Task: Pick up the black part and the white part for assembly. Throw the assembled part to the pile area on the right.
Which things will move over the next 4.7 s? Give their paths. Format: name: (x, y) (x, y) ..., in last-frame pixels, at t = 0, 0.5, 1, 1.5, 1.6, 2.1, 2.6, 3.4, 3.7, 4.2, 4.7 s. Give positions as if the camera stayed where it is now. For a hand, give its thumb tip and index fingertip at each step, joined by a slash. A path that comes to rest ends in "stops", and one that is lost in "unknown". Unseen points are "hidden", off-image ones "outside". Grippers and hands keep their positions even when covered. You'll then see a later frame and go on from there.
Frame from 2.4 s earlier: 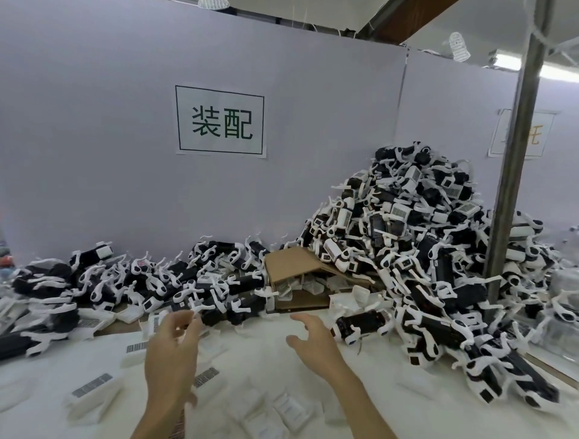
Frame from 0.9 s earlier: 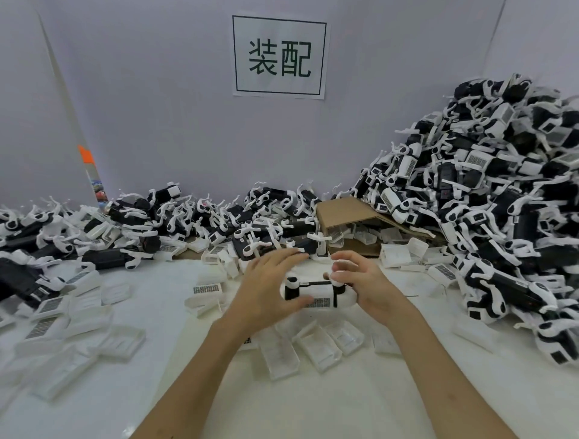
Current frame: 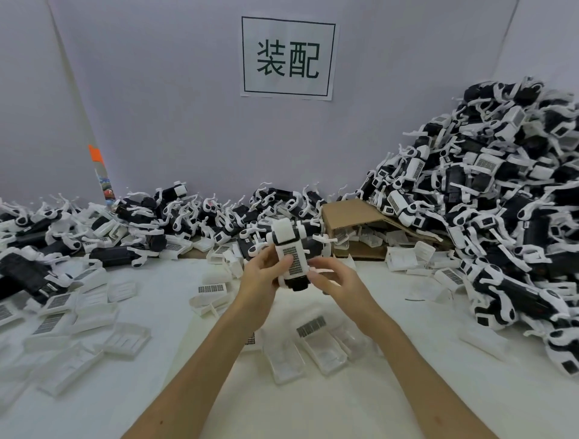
black and white robot dog toy with cover: (290, 255) (293, 261) (297, 260) (295, 261) (301, 260) (300, 274) outside hidden hidden hidden hidden
white plastic cover with grille: (351, 341) (351, 341) (351, 341) (351, 341) (351, 341) (351, 341) (351, 341) (351, 341) (356, 333) (347, 328) (336, 316)
left hand: (293, 261)/(293, 250) (290, 252)/(305, 255) (294, 252)/(307, 255) (302, 275)/(295, 255) (303, 273)/(289, 247) (243, 247)/(247, 241) (231, 254)/(240, 248) (275, 267)/(259, 248) (285, 291)/(274, 265) (271, 277)/(263, 249) (269, 281)/(267, 259)
right hand: (308, 270)/(305, 261) (305, 269)/(303, 246) (307, 270)/(306, 245) (303, 271)/(306, 250) (314, 260)/(319, 250) (328, 258)/(321, 256) (442, 29)/(471, 41) (334, 297)/(333, 291) (352, 323)/(347, 314) (327, 323)/(329, 314) (331, 324)/(320, 304)

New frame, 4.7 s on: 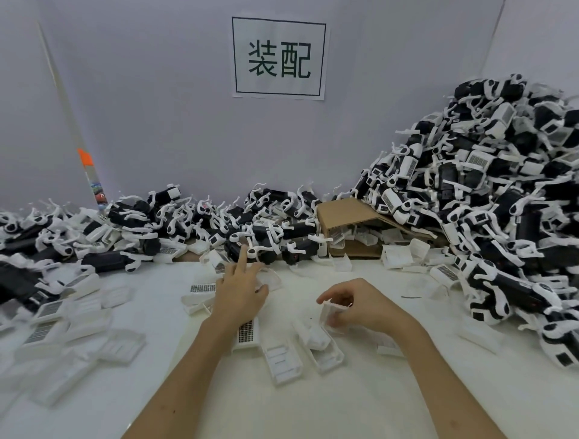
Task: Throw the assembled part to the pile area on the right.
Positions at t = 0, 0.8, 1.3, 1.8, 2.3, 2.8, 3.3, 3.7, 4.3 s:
black robot dog body with white legs: (241, 250) (240, 254) (251, 265) (293, 266) (308, 275) (304, 277) (307, 280) (305, 278) (312, 279)
white plastic cover with grille: (333, 316) (327, 299) (332, 285) (331, 264) (318, 275) (309, 279) (310, 284) (309, 278) (315, 283)
left hand: (265, 282)/(263, 261) (259, 276)/(252, 256) (265, 276)/(248, 260) (281, 241)/(290, 248) (294, 250)/(305, 258) (291, 248)/(300, 257) (315, 264)/(322, 259) (306, 254)/(321, 258) (320, 262)/(325, 261)
right hand: (328, 324)/(316, 304) (337, 298)/(320, 288) (318, 296)/(320, 270) (318, 278)/(323, 257) (307, 278)/(308, 272) (311, 273)/(309, 265) (305, 272)/(299, 262) (297, 284)/(300, 263) (319, 263)/(305, 265)

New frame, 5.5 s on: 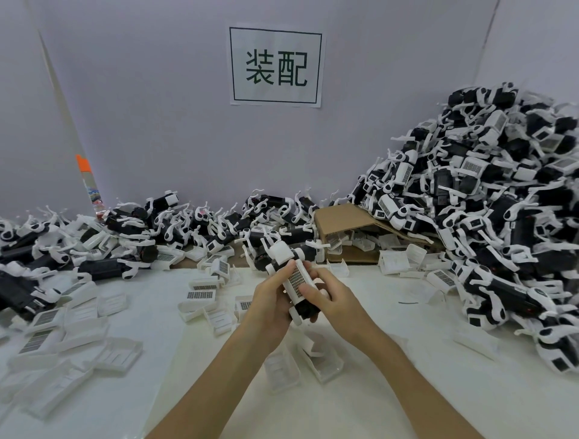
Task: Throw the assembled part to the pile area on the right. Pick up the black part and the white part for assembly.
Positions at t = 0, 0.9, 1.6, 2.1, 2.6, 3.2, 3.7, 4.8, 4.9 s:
black robot dog body with white legs: (306, 253) (306, 253) (306, 253) (306, 253) (306, 253) (306, 253) (302, 279) (324, 262) (323, 262)
white plastic cover with grille: hidden hidden hidden hidden hidden (371, 289) (353, 272) (379, 268) (382, 268)
left hand: (298, 263)/(314, 266) (235, 264)/(250, 270) (256, 267)/(268, 270) (248, 280)/(226, 256) (282, 296)/(276, 286) (301, 284)/(303, 251) (284, 266)/(296, 263) (309, 265)/(311, 272) (311, 268)/(307, 275)
right hand: (297, 283)/(296, 278) (309, 272)/(294, 280) (384, 199)/(379, 195) (390, 279)/(407, 259) (377, 297)/(379, 287) (363, 296)/(366, 285) (366, 275)/(363, 259) (384, 273)/(389, 266) (381, 260)/(389, 263)

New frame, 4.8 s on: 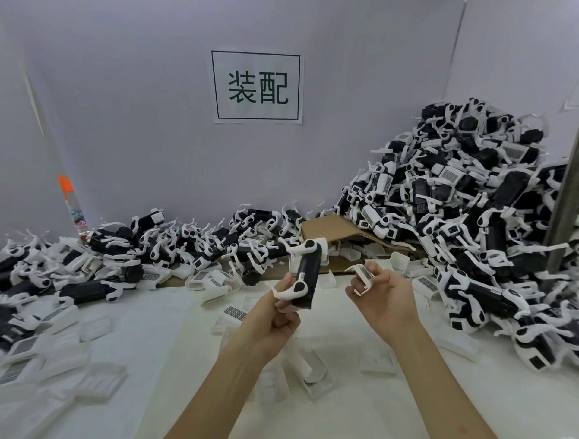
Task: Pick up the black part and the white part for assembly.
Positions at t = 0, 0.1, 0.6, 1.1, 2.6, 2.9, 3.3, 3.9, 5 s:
black robot dog body with white legs: (306, 274) (305, 275) (311, 269) (314, 269) (312, 275) (311, 276) (315, 275) (326, 283) (330, 273)
white plastic cover with grille: (361, 278) (364, 277) (349, 270) (342, 277) (324, 276) (328, 271) (326, 274) (332, 275) (330, 271)
left hand: (293, 278)/(295, 285) (295, 281)/(291, 288) (301, 283)/(301, 279) (304, 275)/(307, 280) (302, 272)/(321, 284) (306, 273)/(314, 296) (308, 273)/(324, 291) (318, 280)/(333, 306) (315, 276)/(305, 264)
right hand: (366, 282)/(370, 275) (362, 269)/(370, 272) (351, 267)/(340, 251) (346, 272)/(335, 255) (326, 271)/(310, 290) (331, 264)/(315, 285) (328, 267)/(302, 280) (338, 263)/(303, 269) (329, 268)/(314, 264)

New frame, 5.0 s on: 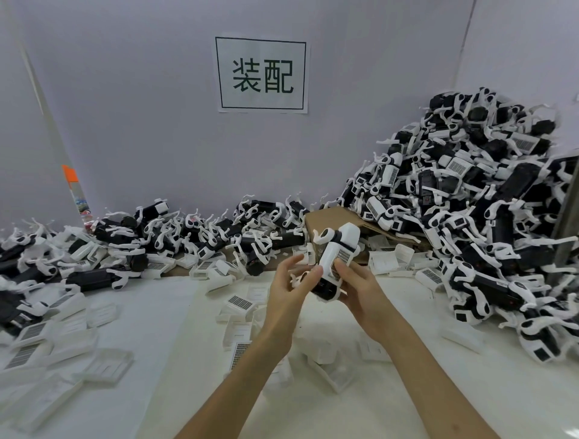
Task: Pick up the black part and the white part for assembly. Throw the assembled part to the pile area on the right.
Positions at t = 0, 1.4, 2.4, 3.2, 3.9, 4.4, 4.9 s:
black robot dog body with white legs: (336, 262) (317, 291) hidden hidden hidden hidden hidden
white plastic cover with grille: (336, 262) (318, 285) hidden hidden hidden hidden hidden
black robot dog body with white legs: (251, 254) (251, 254) (251, 254) (255, 251) (311, 267) (305, 268) (313, 285)
white plastic cover with grille: (318, 350) (318, 350) (318, 350) (316, 337) (328, 291) (327, 274) (329, 276)
left hand: (321, 266)/(310, 254) (288, 265)/(299, 273) (268, 268)/(278, 265) (277, 260)/(246, 247) (270, 267)/(271, 272) (275, 274)/(267, 292) (307, 284)/(298, 300)
right hand: (334, 258)/(319, 255) (335, 265)/(316, 270) (380, 266)/(371, 261) (311, 329)/(303, 329) (325, 276)/(321, 275) (332, 271)/(331, 272) (334, 282)/(333, 275)

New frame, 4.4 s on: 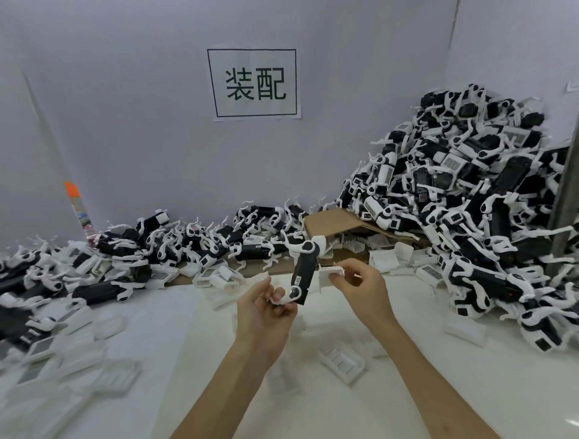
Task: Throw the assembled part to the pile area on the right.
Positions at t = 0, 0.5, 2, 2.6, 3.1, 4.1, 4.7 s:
black robot dog body with white legs: (304, 271) (312, 288) (313, 288) (320, 289) (320, 285) stops
left hand: (276, 278)/(268, 296) (308, 286)/(299, 302) (318, 290)/(300, 293) (331, 301)/(312, 299) (336, 308)/(316, 306) (316, 315)/(311, 308) (304, 306)/(300, 300)
right hand: (331, 273)/(331, 274) (334, 283)/(333, 277) (311, 273)/(313, 246) (331, 257)/(312, 245) (332, 252)/(305, 262) (326, 259)/(293, 275) (322, 259)/(291, 275)

